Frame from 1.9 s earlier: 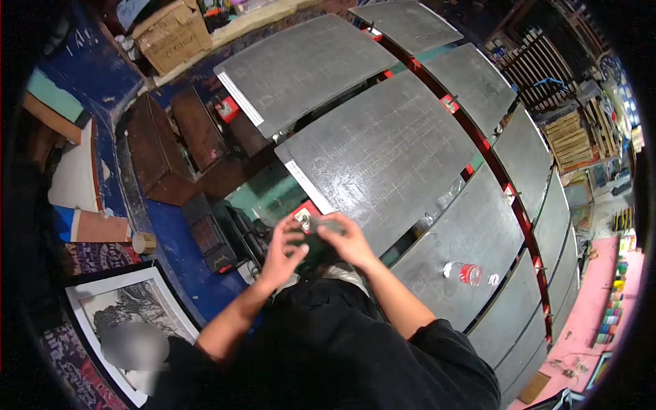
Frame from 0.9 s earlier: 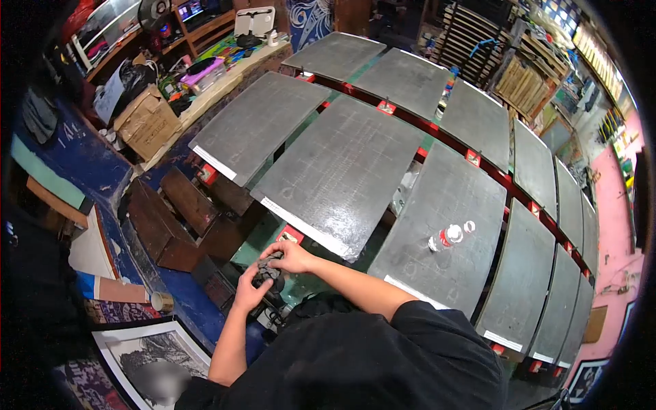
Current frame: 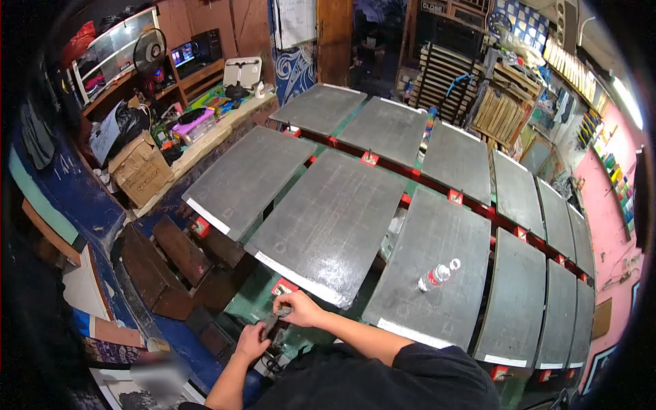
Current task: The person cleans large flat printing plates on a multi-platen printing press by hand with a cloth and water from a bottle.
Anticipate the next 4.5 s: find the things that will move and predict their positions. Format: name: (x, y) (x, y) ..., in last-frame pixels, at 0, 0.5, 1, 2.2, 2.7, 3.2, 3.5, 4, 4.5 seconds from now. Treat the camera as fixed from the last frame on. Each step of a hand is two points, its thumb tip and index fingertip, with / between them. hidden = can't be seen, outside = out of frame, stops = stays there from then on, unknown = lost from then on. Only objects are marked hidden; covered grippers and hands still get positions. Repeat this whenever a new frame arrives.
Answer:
gray cleaning cloth: (272, 321) (261, 308) (250, 308) (256, 303) (248, 305) (240, 299) (262, 292) (321, 275) (379, 209)
left hand: (268, 339)/(264, 328) (233, 320)/(233, 319) (223, 316)/(224, 313) (227, 316)/(226, 314) (239, 302)/(240, 303) (205, 290)/(212, 286) (245, 293)/(250, 288) (301, 266)/(315, 256) (263, 314)/(265, 312)
right hand: (279, 318)/(278, 312) (293, 307)/(293, 302) (275, 306)/(275, 303) (274, 303)/(281, 304) (281, 307)/(275, 297) (274, 300)/(270, 300) (259, 291)/(256, 290) (316, 278)/(312, 258) (378, 219)/(377, 207)

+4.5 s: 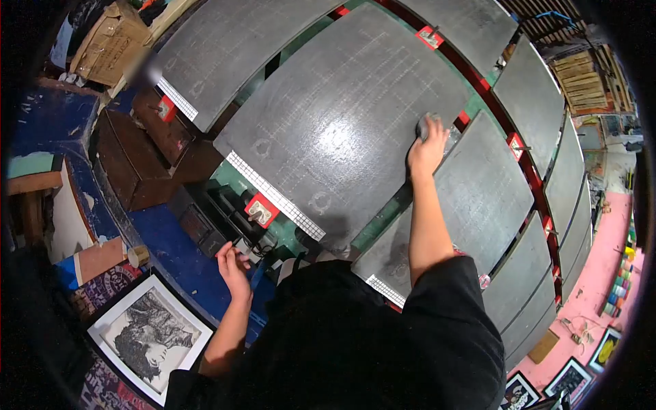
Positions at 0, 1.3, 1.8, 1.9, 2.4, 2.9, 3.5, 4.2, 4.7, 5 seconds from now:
gray cleaning cloth: (426, 126) (297, 258) (260, 233) (301, 177) (385, 111) (305, 157) (274, 161) (287, 98) (240, 144) (458, 55)
left hand: (231, 249)/(234, 242) (308, 245)/(333, 241) (295, 235)/(320, 225) (293, 228)/(319, 217) (313, 228)/(315, 216) (285, 214)/(298, 203) (281, 214)/(295, 202) (254, 203)/(276, 200) (246, 191)/(269, 193) (237, 190)/(258, 189)
right hand: (420, 139)/(425, 122) (321, 256)/(305, 245) (283, 235)/(263, 225) (311, 190)/(294, 171) (387, 132)/(381, 105) (320, 160)/(304, 147) (299, 150)/(270, 147) (315, 107)/(299, 86) (255, 135)/(237, 131) (446, 57)/(449, 47)

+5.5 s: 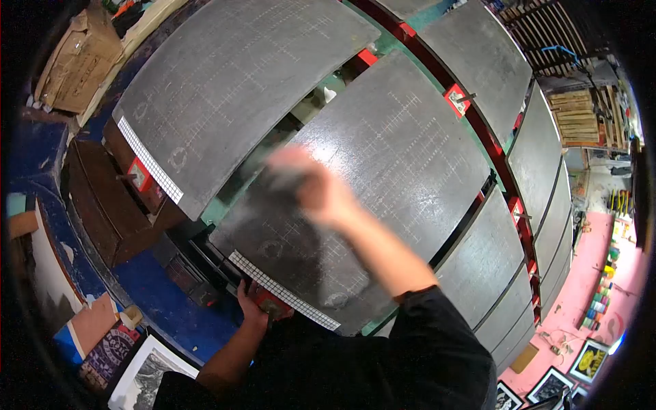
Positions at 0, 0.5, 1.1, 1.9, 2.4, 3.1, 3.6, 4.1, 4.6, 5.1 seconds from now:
gray cleaning cloth: (289, 178) (253, 299) (349, 195) (394, 106) (273, 228) (280, 154) (368, 119) (309, 186) (411, 205) (369, 254)
left hand: (239, 279)/(256, 274) (240, 288)/(255, 276) (260, 314)/(286, 300) (227, 310)/(251, 295) (226, 288)/(248, 278) (238, 288)/(249, 285) (246, 299)/(259, 294) (264, 301)/(283, 289) (266, 321)/(287, 307) (269, 321)/(294, 309)
right hand: (315, 187)/(287, 163) (267, 277)/(243, 268) (379, 192)/(359, 174) (408, 125)/(395, 100) (296, 214)/(264, 207) (304, 145)/(286, 136) (377, 131)/(364, 114) (313, 200)/(299, 186) (399, 207)/(401, 201) (369, 261)/(373, 245)

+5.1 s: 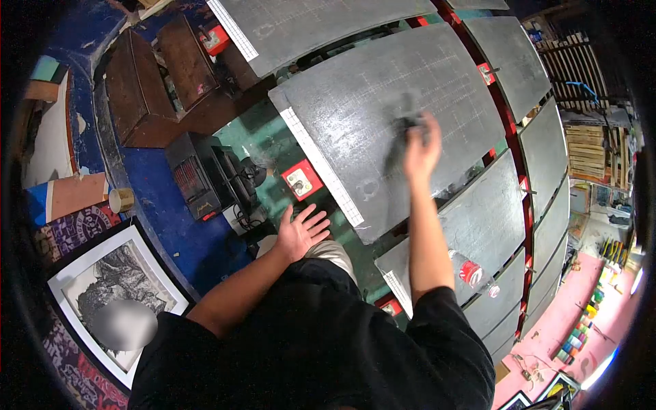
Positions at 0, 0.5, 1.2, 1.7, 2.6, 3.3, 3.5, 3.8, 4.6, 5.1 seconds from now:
gray cleaning cloth: (416, 125) (320, 188) (363, 193) (356, 212) (413, 204) (441, 216) (429, 217) (475, 173) (474, 134) (430, 152)
left hand: (288, 204)/(313, 205) (270, 209)/(299, 209) (303, 209)/(321, 212) (305, 209)/(325, 207) (309, 215)/(325, 219) (226, 252)/(224, 237) (256, 230)/(251, 221) (326, 241)/(323, 228) (306, 203)/(330, 207) (271, 212)/(297, 213)
right hand: (415, 133)/(422, 117) (342, 186)/(321, 173) (373, 190)/(365, 177) (370, 219)/(362, 201) (404, 211)/(407, 197) (456, 212)/(448, 201) (451, 211)/(438, 200) (494, 171)/(487, 161) (462, 141)/(465, 129) (422, 156)/(421, 137)

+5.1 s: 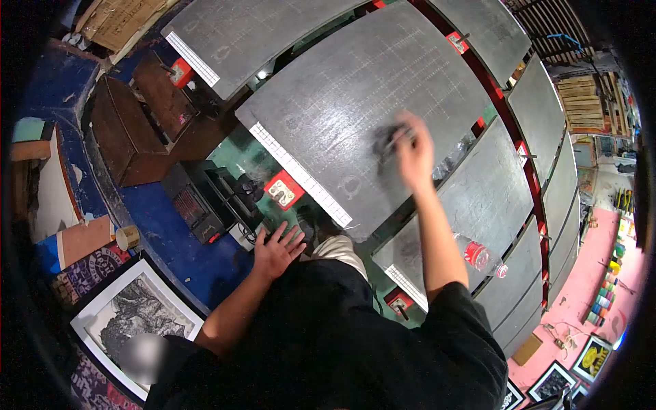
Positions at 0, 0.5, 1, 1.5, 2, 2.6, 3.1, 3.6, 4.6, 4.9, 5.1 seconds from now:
gray cleaning cloth: (402, 137) (351, 178) (449, 106) (439, 100) (401, 101) (376, 171) (413, 96) (272, 191) (464, 289) stops
left hand: (262, 226)/(288, 222) (219, 238)/(239, 233) (230, 252)/(247, 250) (252, 208)/(282, 199) (264, 214)/(293, 208) (304, 224)/(318, 225) (273, 220)/(286, 217) (232, 220)/(249, 211) (431, 282)/(447, 259) (473, 270)/(490, 235) (480, 266)/(490, 243)
right hand: (395, 143)/(389, 123) (362, 169)/(357, 160) (442, 118)/(448, 101) (428, 110)/(427, 93) (393, 118)/(388, 99) (377, 191)/(368, 173) (404, 104)/(408, 90) (282, 209)/(271, 176) (438, 295)/(465, 285) (435, 305)/(464, 287) (435, 307)/(464, 288)

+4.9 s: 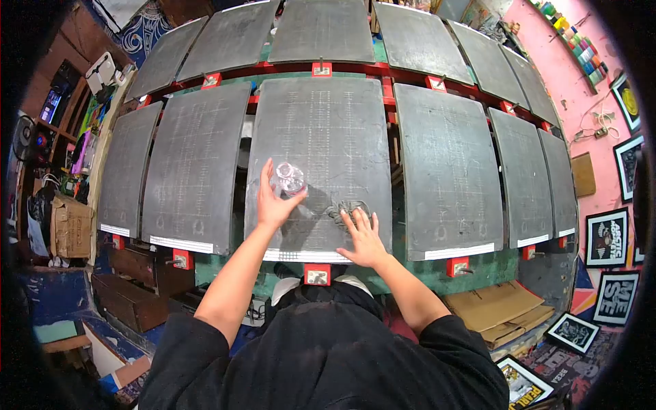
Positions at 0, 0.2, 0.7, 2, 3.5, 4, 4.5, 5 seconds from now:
gray cleaning cloth: (353, 212) (352, 212) (346, 210) (338, 194) (355, 185) (346, 185) (342, 188) (356, 132)
clear plastic water bottle with red label: (288, 180) (290, 177) (311, 219) (322, 214) (485, 190) stops
left hand: (302, 194)/(268, 160) (311, 184)/(290, 162) (317, 233)/(306, 209) (315, 230)/(310, 209) (493, 201)/(494, 181) (562, 196)/(580, 179) (392, 289)/(480, 225) (258, 198)/(247, 183)
right hand: (340, 250)/(344, 211) (341, 252)/(345, 211) (340, 216)/(343, 194) (343, 173)/(336, 177) (354, 217)/(343, 186) (345, 224)/(328, 193) (337, 219)/(327, 192) (351, 135)/(348, 123)

